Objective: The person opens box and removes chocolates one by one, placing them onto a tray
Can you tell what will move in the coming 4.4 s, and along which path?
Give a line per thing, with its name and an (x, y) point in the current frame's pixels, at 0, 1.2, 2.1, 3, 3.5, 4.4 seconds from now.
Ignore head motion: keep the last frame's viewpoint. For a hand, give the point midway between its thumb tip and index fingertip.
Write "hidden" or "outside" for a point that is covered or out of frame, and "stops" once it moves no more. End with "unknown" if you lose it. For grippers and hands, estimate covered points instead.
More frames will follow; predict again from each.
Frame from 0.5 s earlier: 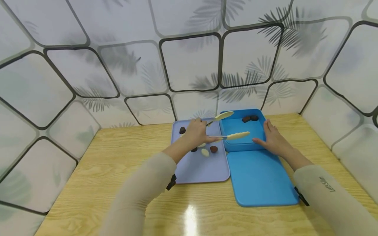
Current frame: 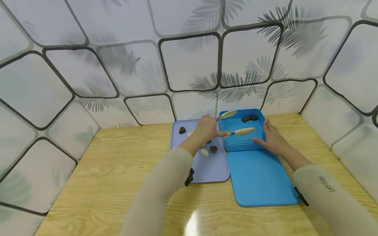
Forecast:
metal tongs with cream tips: (227, 125) (240, 123) (237, 123) (235, 121) (232, 120) (205, 136)
rectangular brown chocolate: (246, 119) (246, 119) (243, 122) (247, 119) (247, 118) (224, 132)
left hand: (220, 133) (236, 127) (232, 126) (227, 126) (220, 124) (192, 143)

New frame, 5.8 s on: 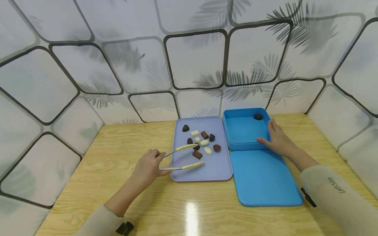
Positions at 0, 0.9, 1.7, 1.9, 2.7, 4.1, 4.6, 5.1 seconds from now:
metal tongs with cream tips: (179, 159) (193, 145) (222, 125) (227, 127) (239, 120) (249, 125) (243, 122) (238, 121)
left hand: (168, 164) (183, 149) (211, 130) (217, 130) (230, 127) (243, 127) (234, 127) (229, 126)

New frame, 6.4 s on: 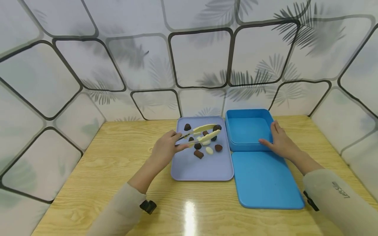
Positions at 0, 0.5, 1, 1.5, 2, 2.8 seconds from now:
metal tongs with cream tips: (196, 136) (169, 149) (170, 156) (169, 155) (153, 151) hidden
oval dark chocolate: (217, 128) (191, 140) (190, 150) stops
left hand: (185, 142) (160, 156) (160, 162) (158, 162) (145, 161) unknown

